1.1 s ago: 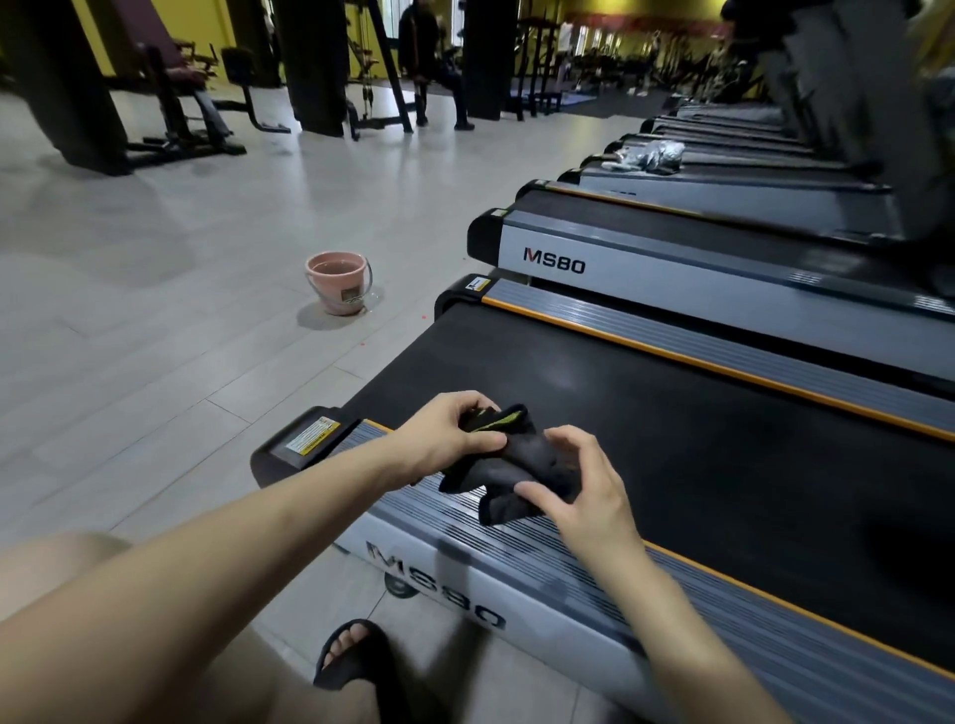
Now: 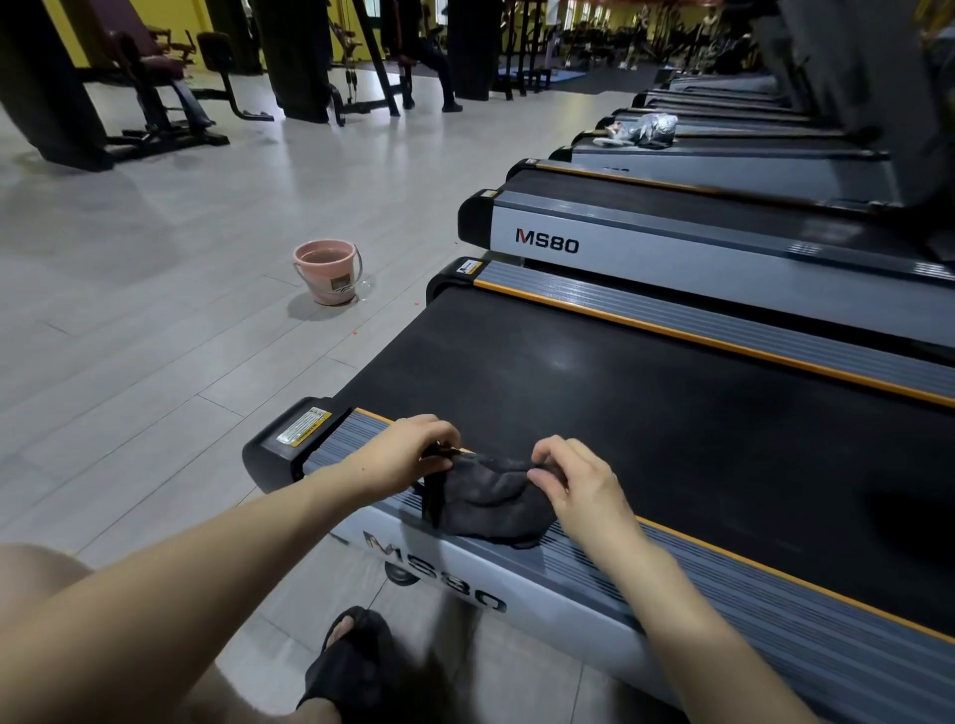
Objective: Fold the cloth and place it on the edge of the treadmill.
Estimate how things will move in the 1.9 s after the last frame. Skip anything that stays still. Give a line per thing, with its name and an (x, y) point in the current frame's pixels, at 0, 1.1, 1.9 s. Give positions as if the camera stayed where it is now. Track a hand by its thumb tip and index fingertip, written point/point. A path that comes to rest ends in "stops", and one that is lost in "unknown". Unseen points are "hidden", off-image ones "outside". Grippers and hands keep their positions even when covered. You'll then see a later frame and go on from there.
dark gray cloth: (488, 497) (404, 511) (421, 470)
left hand: (446, 463)/(452, 454) (359, 439)/(376, 437) (382, 408)/(402, 405)
right hand: (533, 473)/(538, 467) (473, 484)/(485, 475) (481, 443)/(490, 434)

